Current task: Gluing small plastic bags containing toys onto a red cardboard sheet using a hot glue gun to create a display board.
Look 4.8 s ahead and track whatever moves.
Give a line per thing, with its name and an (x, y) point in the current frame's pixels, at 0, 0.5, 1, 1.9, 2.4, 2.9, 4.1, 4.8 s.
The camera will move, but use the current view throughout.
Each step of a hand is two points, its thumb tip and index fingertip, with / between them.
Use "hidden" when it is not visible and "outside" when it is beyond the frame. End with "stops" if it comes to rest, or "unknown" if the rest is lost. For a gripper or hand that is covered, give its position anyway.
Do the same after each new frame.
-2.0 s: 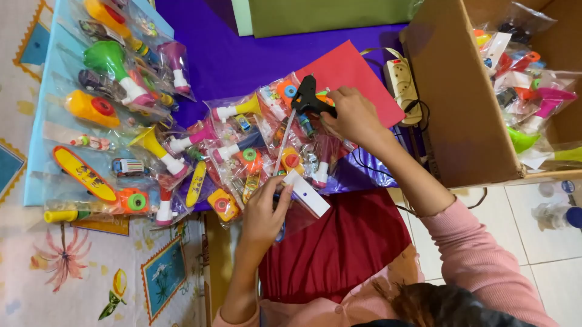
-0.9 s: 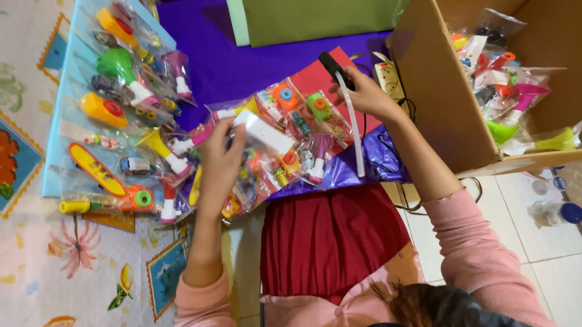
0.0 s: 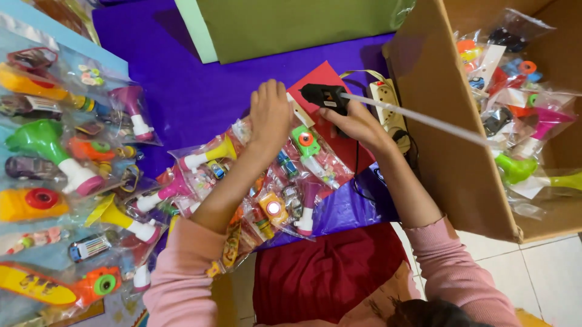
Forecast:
black hot glue gun: (326, 96) (323, 90) (319, 90) (317, 92) (317, 91) (314, 89) stops
left hand: (291, 107)/(282, 87) (299, 125)/(293, 109) (295, 126)/(287, 107) (298, 126)/(284, 106) (298, 129)/(282, 105) (298, 127)/(283, 106) (297, 129)/(281, 107) (295, 128)/(277, 107)
right hand: (317, 111)/(321, 121) (311, 103)/(323, 123) (308, 102)/(319, 124) (309, 106)/(314, 121) (309, 103)/(313, 117) (304, 102)/(310, 116) stops

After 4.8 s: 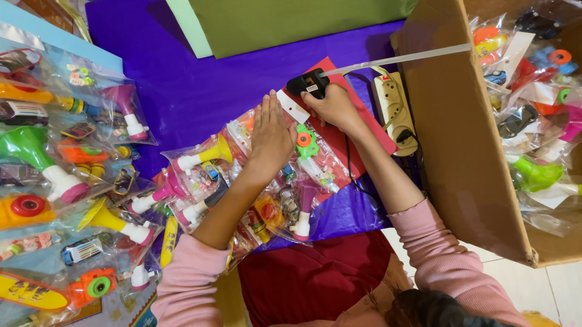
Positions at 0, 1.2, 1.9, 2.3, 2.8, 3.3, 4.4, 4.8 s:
left hand: (294, 125)/(276, 103) (295, 124)/(277, 103) (294, 124)/(278, 101) (296, 123)/(281, 101) (295, 125)/(282, 94) (296, 124)/(282, 95) (297, 124)/(282, 94) (296, 122)/(284, 90)

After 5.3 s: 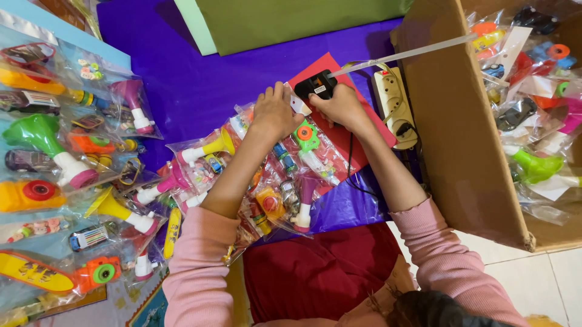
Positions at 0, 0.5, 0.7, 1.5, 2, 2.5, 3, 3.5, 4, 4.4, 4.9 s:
left hand: (301, 117)/(286, 89) (297, 113)/(287, 87) (298, 116)/(289, 93) (299, 113)/(290, 91) (297, 114)/(290, 92) (298, 114)/(291, 91) (295, 117)/(286, 73) (299, 120)/(288, 75) (265, 84)/(271, 72) (281, 102)/(275, 99) (294, 101)/(287, 100)
right hand: (310, 100)/(319, 114) (312, 100)/(319, 112) (312, 100)/(319, 112) (313, 102)/(319, 113) (313, 102)/(320, 113) (313, 102)/(320, 114) (315, 102)/(322, 113) (318, 104)/(324, 115) stops

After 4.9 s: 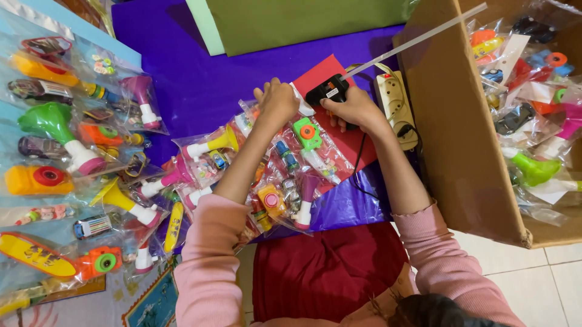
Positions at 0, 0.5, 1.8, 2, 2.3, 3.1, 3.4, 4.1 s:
left hand: (298, 102)/(291, 102) (298, 114)/(299, 109) (300, 115)/(300, 106) (299, 116)/(298, 107) (296, 116)/(296, 112) (298, 121)/(298, 115) stops

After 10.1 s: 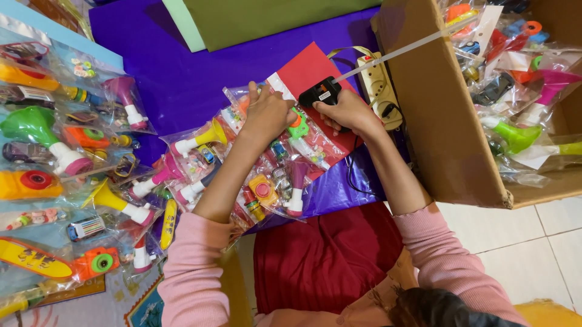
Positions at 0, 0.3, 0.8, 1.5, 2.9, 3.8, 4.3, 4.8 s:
left hand: (289, 112)/(291, 108) (288, 111)/(289, 108) (289, 114)/(292, 107) (289, 110)/(289, 105) (296, 105)/(290, 102) (295, 104)/(290, 106) (284, 99)/(285, 103) (287, 103)/(289, 107)
right hand: (316, 109)/(323, 120) (316, 109)/(324, 120) (315, 110)/(322, 121) (316, 112)/(323, 129) (317, 111)/(324, 124) (320, 108)/(323, 119) (315, 105)/(320, 117) (310, 100)/(315, 111)

